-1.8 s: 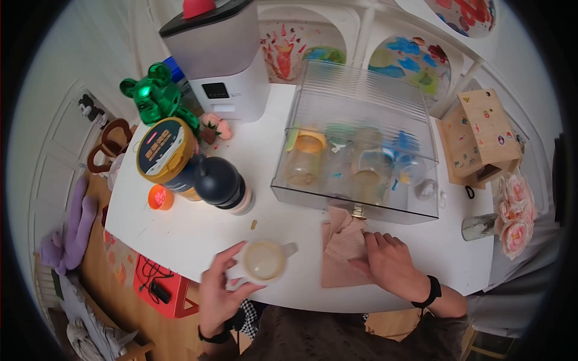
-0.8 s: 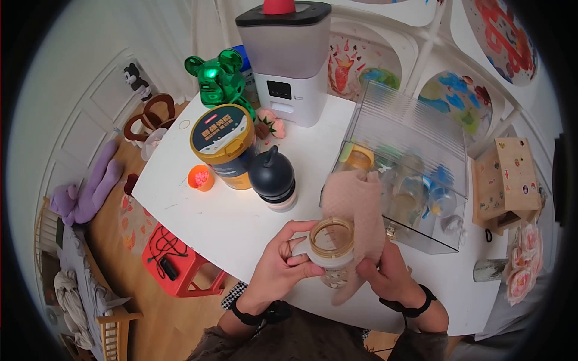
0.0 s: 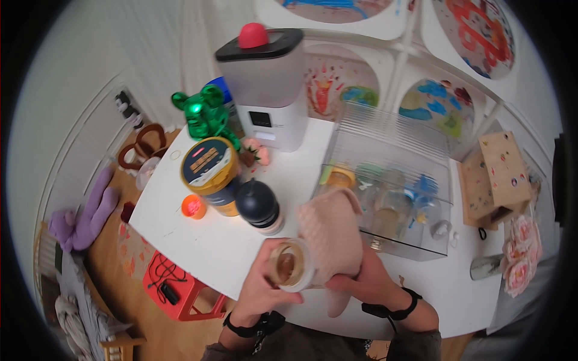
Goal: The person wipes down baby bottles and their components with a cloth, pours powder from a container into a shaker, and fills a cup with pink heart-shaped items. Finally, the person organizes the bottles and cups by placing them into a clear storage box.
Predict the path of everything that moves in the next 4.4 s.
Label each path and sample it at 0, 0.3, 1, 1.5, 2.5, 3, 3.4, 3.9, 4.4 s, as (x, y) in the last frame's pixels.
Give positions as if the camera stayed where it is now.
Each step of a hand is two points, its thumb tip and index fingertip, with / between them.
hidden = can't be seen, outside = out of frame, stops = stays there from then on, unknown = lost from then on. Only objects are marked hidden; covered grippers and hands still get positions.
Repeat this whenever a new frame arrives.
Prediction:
small baby bottle with white handle collar: (294, 266) (287, 258) (298, 281) (305, 296) (273, 260) (283, 265) (273, 261) (298, 274) (324, 285)
pink cloth: (331, 236) (315, 229) (305, 274) (277, 271) (296, 263) (303, 284) (316, 285) (289, 275) (356, 280)
left hand: (308, 302)/(289, 241) (296, 282)/(272, 231) (307, 286)/(292, 250) (319, 300)/(322, 279) (295, 286)/(276, 249) (295, 291)/(284, 249) (284, 282)/(262, 240) (316, 303)/(306, 260) (323, 305)/(331, 262)
right hand: (324, 280)/(331, 236) (324, 283)/(333, 234) (343, 274)/(351, 232) (324, 286)/(316, 262) (346, 268)/(338, 248) (348, 283)/(333, 273) (353, 276)/(338, 268) (330, 289)/(315, 263) (390, 297)/(380, 273)

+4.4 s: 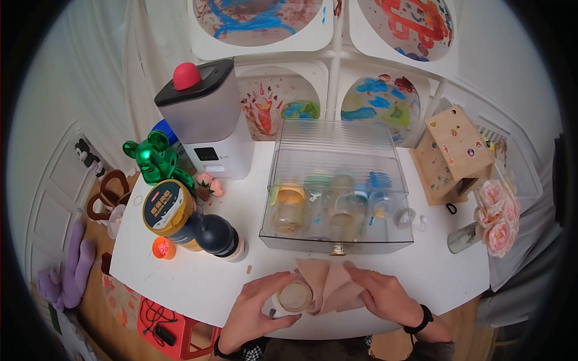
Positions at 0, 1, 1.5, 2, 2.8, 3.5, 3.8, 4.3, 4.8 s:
small baby bottle with white handle collar: (291, 298) (283, 293) (354, 314) (447, 249) (430, 240) stops
tall clear baby bottle body: (342, 217) (342, 217) (342, 217) (342, 217) (342, 217) (341, 216) (337, 221) (346, 218) (381, 235)
light blue collar with nipple: (343, 190) (343, 190) (343, 190) (343, 190) (343, 190) (341, 192) (340, 196) (342, 203) (354, 212)
clear dome bottle cap: (343, 181) (343, 181) (343, 181) (343, 181) (343, 181) (342, 182) (340, 187) (340, 197) (342, 206)
left hand: (297, 315)/(293, 275) (287, 309)/(277, 264) (341, 331)/(357, 266) (313, 291)/(302, 283) (309, 299)/(301, 292) (313, 249)/(311, 239) (315, 252)/(310, 246) stops
right hand: (364, 294)/(346, 275) (352, 315)/(346, 279) (358, 332)/(355, 290) (439, 265)/(461, 237) (427, 252)/(445, 227) (345, 229)/(343, 196) (332, 235)/(332, 203) (340, 235)/(347, 204) (396, 243)/(393, 212)

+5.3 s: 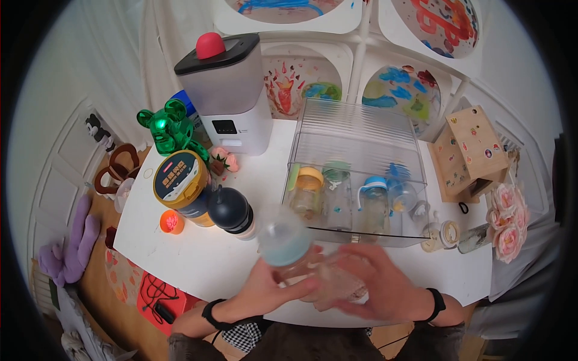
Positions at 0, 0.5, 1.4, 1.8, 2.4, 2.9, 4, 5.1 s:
tall clear baby bottle body: (321, 275) (282, 285) (308, 293) (304, 304) (293, 301) (287, 293) (295, 308) (282, 311)
light blue collar with nipple: (287, 246) (295, 279) (334, 293) (323, 302) (315, 295) (309, 288) (320, 305) (311, 315)
clear dome bottle cap: (278, 228) (303, 272) (349, 292) (341, 295) (394, 269) stops
left hand: (316, 286)/(315, 244) (301, 303)/(294, 259) (305, 308)/(322, 271) (302, 318)/(321, 277) (297, 317)/(316, 273) (294, 307)/(304, 267) (290, 323)/(308, 293) (278, 323)/(292, 296)
right hand: (339, 298)/(340, 260) (390, 241)/(386, 230) (329, 313)/(334, 272) (342, 310)/(323, 288) (393, 288)/(394, 259) (393, 284)/(398, 254) (322, 313)/(309, 293) (321, 325)/(301, 322)

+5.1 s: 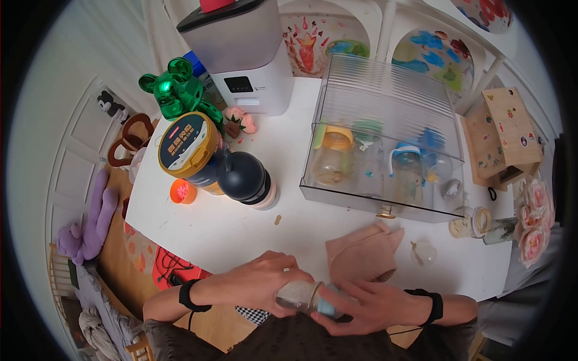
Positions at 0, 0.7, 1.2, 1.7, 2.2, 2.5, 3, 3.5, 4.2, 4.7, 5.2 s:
pink cloth: (363, 255) (363, 255) (363, 255) (363, 255) (368, 250) (373, 256) (371, 240) (378, 262) (383, 252) (378, 249) (373, 260)
tall clear baby bottle body: (298, 296) (294, 279) (252, 238) stops
light blue collar with nipple: (329, 301) (372, 289) (368, 257) (359, 267) (339, 264) (337, 260) (345, 267) (353, 274) (362, 271) (355, 269) (350, 267)
left hand: (292, 309)/(310, 279) (281, 296)/(307, 268) (262, 260)/(248, 215) (347, 294)/(345, 246) (345, 282)/(344, 241) (343, 276)/(340, 240) (347, 288)/(346, 254) (358, 283)/(360, 253) (376, 287)/(367, 249) (352, 261)/(342, 233) (355, 261)/(353, 242)
right hand: (339, 315)/(318, 312) (368, 307)/(350, 306) (373, 275)/(369, 248) (364, 287)/(369, 252) (379, 260)/(396, 223) (377, 276)/(385, 238) (342, 289)/(353, 254) (378, 270)/(374, 247) (381, 268)/(384, 249) (373, 274)/(384, 245) (383, 270)/(379, 247)

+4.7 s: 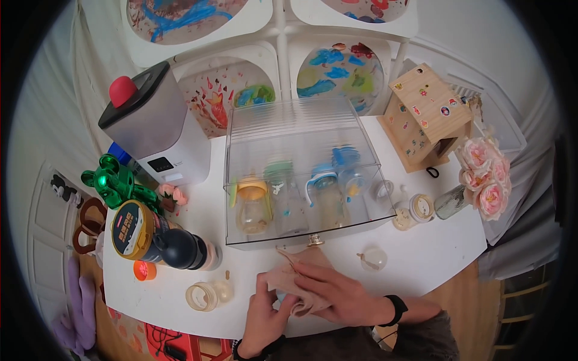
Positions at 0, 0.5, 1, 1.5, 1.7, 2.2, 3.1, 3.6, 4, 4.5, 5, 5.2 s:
pink cloth: (300, 280) (297, 290) (313, 274) (296, 294) (303, 291) (303, 288) (301, 282) (325, 266) (280, 272) (311, 264) (285, 270) (309, 265)
light blue collar with nipple: (296, 299) (291, 299) (283, 286) (293, 306) (298, 307) (301, 304) (268, 294) (262, 290) (271, 299) (278, 293) (281, 295) (287, 296)
left hand: (293, 293)/(276, 272) (292, 293)/(288, 277) (287, 297)/(272, 277) (311, 317)/(272, 265) (311, 320)/(296, 281) (315, 316)/(278, 265) (283, 307)/(250, 279) (275, 305)/(255, 280) (284, 311)/(266, 282) (284, 305)/(263, 278) (296, 308)/(267, 281) (297, 309)/(273, 282)
right hand: (309, 300)/(303, 275) (322, 293)/(304, 277) (326, 284)/(319, 264) (308, 309)/(294, 281) (314, 302)/(298, 279) (313, 300)/(304, 284) (314, 297)/(315, 281) (321, 281)/(332, 271) (294, 308)/(281, 294) (323, 269)/(317, 260) (298, 296)/(294, 285) (311, 277)/(308, 270)

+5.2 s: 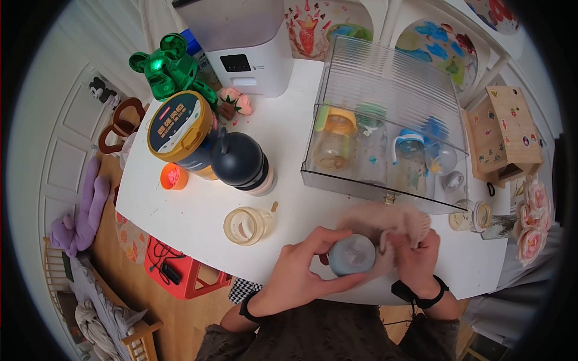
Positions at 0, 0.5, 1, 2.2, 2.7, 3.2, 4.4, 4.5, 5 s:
pink cloth: (388, 227) (378, 232) (372, 231) (372, 231) (368, 238) (340, 251) (340, 222) (345, 224) (390, 238)
tall clear baby bottle body: (249, 225) (249, 225) (249, 225) (251, 231) (300, 251) hidden (265, 252) (285, 254) (439, 279)
light blue collar with nipple: (352, 255) (320, 237) (354, 269) (453, 257) stops
left hand: (358, 274)/(344, 233) (311, 237)/(315, 231) (367, 288)/(371, 248) (278, 243)/(238, 213) (307, 266)/(296, 228) (332, 284)/(340, 247) (285, 263)/(225, 216) (311, 270)/(264, 218) (381, 280)/(404, 246)
right hand: (383, 241)/(382, 232) (379, 271)/(372, 253) (366, 296)/(381, 246) (451, 275)/(468, 252) (373, 275)/(378, 265) (338, 288)/(333, 280) (336, 263)/(342, 230) (328, 274)/(339, 229) (423, 301)/(453, 258)

